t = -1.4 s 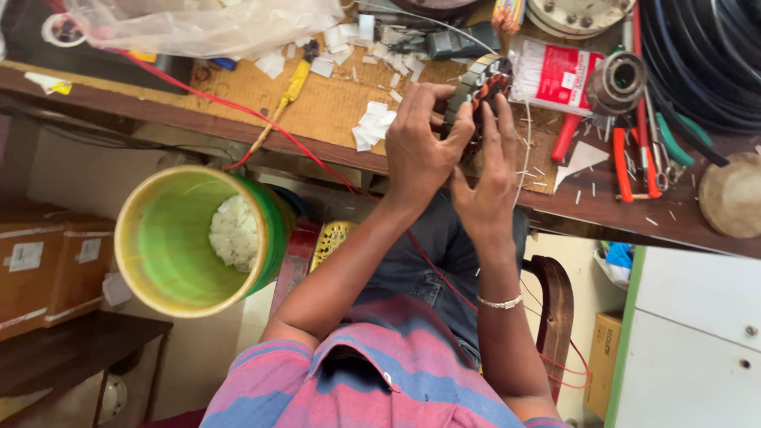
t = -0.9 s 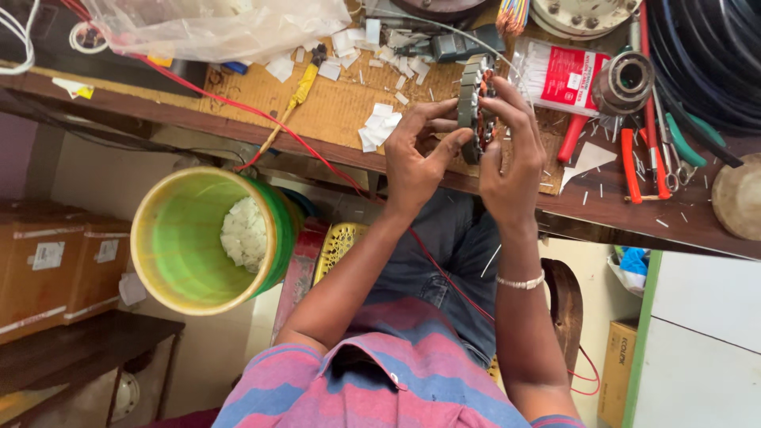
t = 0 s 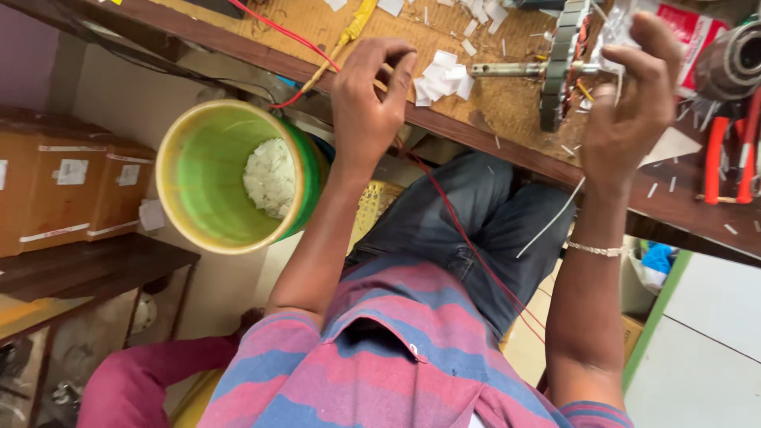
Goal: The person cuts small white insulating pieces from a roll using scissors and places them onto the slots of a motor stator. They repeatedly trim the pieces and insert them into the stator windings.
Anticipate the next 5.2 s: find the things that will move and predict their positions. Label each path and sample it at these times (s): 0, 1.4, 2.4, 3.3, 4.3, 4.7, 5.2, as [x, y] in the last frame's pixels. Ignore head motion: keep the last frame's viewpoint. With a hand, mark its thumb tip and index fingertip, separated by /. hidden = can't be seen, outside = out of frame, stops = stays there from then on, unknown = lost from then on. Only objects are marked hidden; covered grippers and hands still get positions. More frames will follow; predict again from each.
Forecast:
steel scissors: outside outside [751, 298] [523, 260] [505, 246] [500, 245] [491, 247]
small white insulating piece: hidden hidden [412, 16] [540, 210] [512, 187] [507, 188] [504, 200]
left hand: [418, 60]/[414, 51] [436, 42]/[438, 29] [429, 13]/[420, 3] [542, 212]/[531, 197] [514, 190]/[519, 185] [510, 190]/[516, 184] [503, 190]/[511, 186]
right hand: [608, 99]/[608, 56] outside [732, 307]/[736, 286] [505, 335]/[465, 273] [486, 313]/[460, 263] [482, 311]/[457, 264] [472, 312]/[455, 277]

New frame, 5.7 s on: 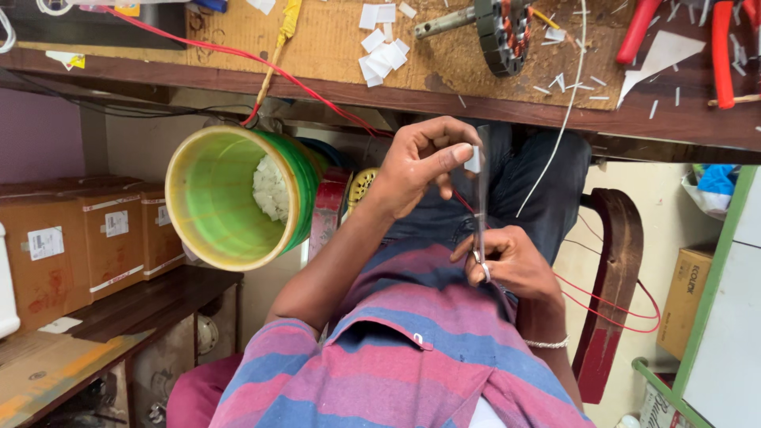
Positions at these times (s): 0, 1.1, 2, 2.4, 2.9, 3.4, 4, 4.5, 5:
steel scissors: [482, 214] [580, 206] [491, 205] [490, 184] [479, 184] [470, 199] [610, 207] [637, 171] [492, 209]
small white insulating piece: [472, 159] [498, 206] [494, 150] [481, 128] [470, 130] [458, 156] [488, 161] [520, 186] [496, 159]
left hand: [464, 151]/[475, 143] [504, 215]/[513, 208] [491, 154]/[504, 142] [479, 124]/[494, 114] [470, 128]/[483, 122] [457, 144]/[467, 142] [473, 152]/[479, 150] [506, 185]/[515, 168] [493, 151]/[495, 141]
right hand: [470, 273]/[461, 258] [504, 218]/[519, 199] [489, 288]/[449, 236] [493, 258]/[452, 215] [475, 258]/[449, 215] [466, 272]/[448, 233] [520, 228]/[529, 176] [524, 181]/[548, 164] [477, 277]/[460, 215]

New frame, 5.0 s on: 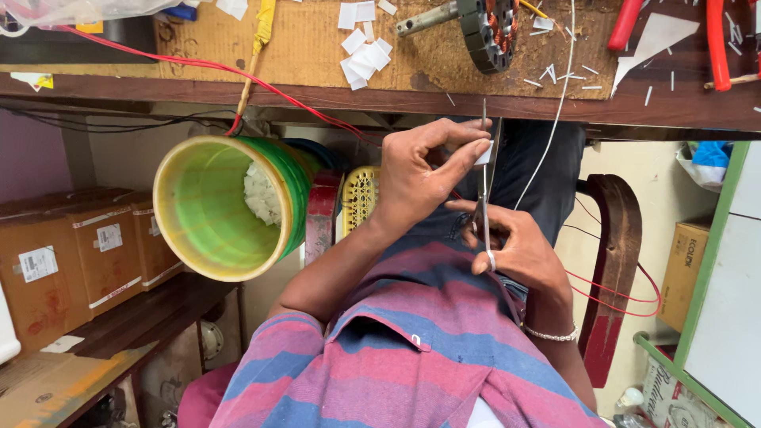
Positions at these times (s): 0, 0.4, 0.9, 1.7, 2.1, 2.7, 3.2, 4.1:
steel scissors: [484, 202] [494, 201] [489, 204] [484, 205] [481, 204] outside outside outside
small white insulating piece: [484, 152] [487, 154] [483, 154] [478, 155] [474, 156] [463, 169] [468, 177] [513, 195]
left hand: [480, 144]/[481, 133] [479, 146]/[483, 134] [477, 147]/[479, 136] [473, 145]/[475, 139] [472, 142]/[474, 140] [450, 160]/[460, 155] [458, 175]/[457, 172] [501, 195]/[503, 183]
right hand: [472, 273]/[452, 210] [479, 274]/[459, 214] [475, 270]/[459, 214] [472, 270]/[457, 215] [462, 266]/[456, 218] [736, 118]/outside outside [512, 201]/[523, 196]

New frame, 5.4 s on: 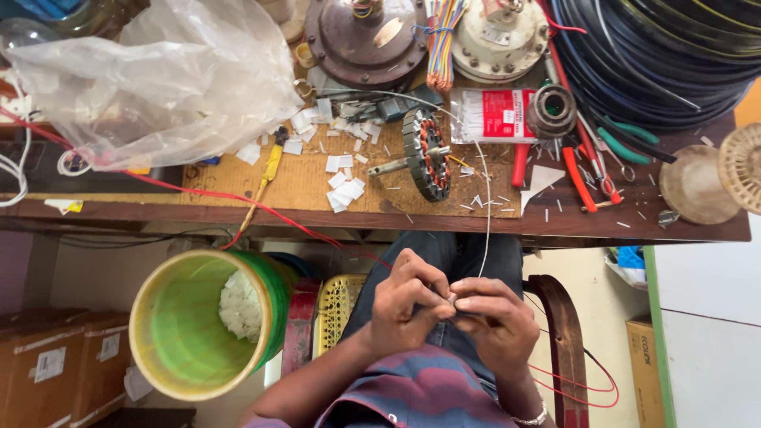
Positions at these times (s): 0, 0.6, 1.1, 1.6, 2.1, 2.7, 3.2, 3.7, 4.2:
motor stator with copper windings and shaft: [426, 155] [426, 155] [417, 150] [412, 145] [418, 148] [404, 152] [427, 153] stops
small white insulating piece: [453, 301] [481, 206] [425, 149] [418, 150] [426, 150] hidden hidden hidden hidden
small white insulating piece: hidden hidden hidden hidden hidden hidden hidden [251, 138] [294, 186]
left hand: [457, 312]/[440, 308] [444, 209]/[407, 175] [435, 181]/[390, 128] [434, 183]/[393, 128] [432, 183]/[402, 145] [416, 187]/[385, 150] [338, 159]/[329, 139] [263, 144]/[250, 132] [305, 188]/[299, 181]
right hand: [452, 313]/[463, 301] [481, 207]/[491, 214] [426, 148]/[430, 144] [420, 147]/[424, 143] [431, 153]/[432, 146] [422, 154]/[423, 151] [468, 157]/[462, 150] [649, 173]/[643, 170] [607, 176]/[628, 143]

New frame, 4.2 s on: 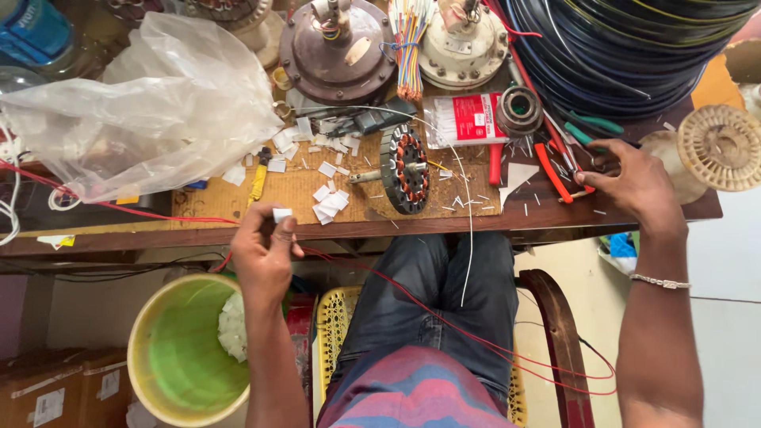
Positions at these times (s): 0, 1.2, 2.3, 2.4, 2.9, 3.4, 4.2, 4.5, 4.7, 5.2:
steel scissors: [564, 149] [635, 232] [662, 253] [661, 255] [492, 279] [450, 294] [439, 296] [435, 295] [433, 297] [505, 265]
small white insulating piece: [282, 215] [404, 249] [452, 297] [445, 284] [453, 251] [442, 255] [429, 251] [422, 261] [419, 264] [421, 255]
left hand: [293, 217]/[287, 211] [402, 256]/[415, 239] [454, 301]/[460, 302] [451, 288]/[456, 289] [444, 251]/[444, 248] [441, 253]/[448, 242] [427, 251]/[435, 245] [419, 253]/[426, 251] [414, 254]/[420, 255] [421, 250]/[430, 245]
right hand: [579, 179]/[595, 147] [595, 263]/[596, 242] [620, 290]/[619, 267] [615, 293]/[614, 269] [484, 332]/[471, 304] [463, 364]/[430, 330] [449, 359]/[426, 323] [445, 364]/[424, 334] [444, 368]/[424, 335] [477, 323]/[464, 297]

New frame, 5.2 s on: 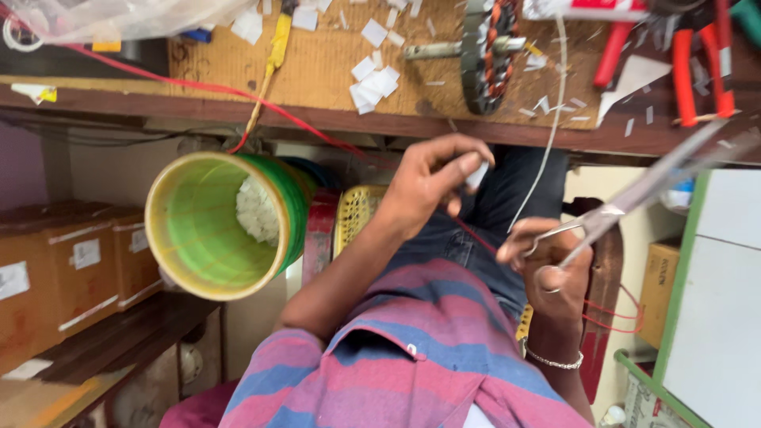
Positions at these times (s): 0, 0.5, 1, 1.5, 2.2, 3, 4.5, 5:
steel scissors: [606, 214] [596, 223] [620, 285] [611, 265] [475, 239] [467, 236] [596, 211] [487, 237]
small white insulating piece: [477, 175] [521, 235] [514, 236] [519, 237] [468, 190] [456, 186] [501, 215] [493, 185]
left hand: [479, 168]/[491, 163] [493, 246]/[537, 214] [508, 246]/[501, 231] [505, 250]/[519, 247] [472, 192]/[478, 146] [458, 185]/[466, 174] [487, 217]/[494, 204] [489, 180]/[489, 172]
right hand: [531, 270]/[518, 233] [513, 240]/[526, 222] [519, 240]/[545, 234] [520, 243]/[538, 233] [483, 321]/[439, 271] [468, 309]/[442, 271] [503, 219]/[523, 202] [470, 304]/[451, 250]

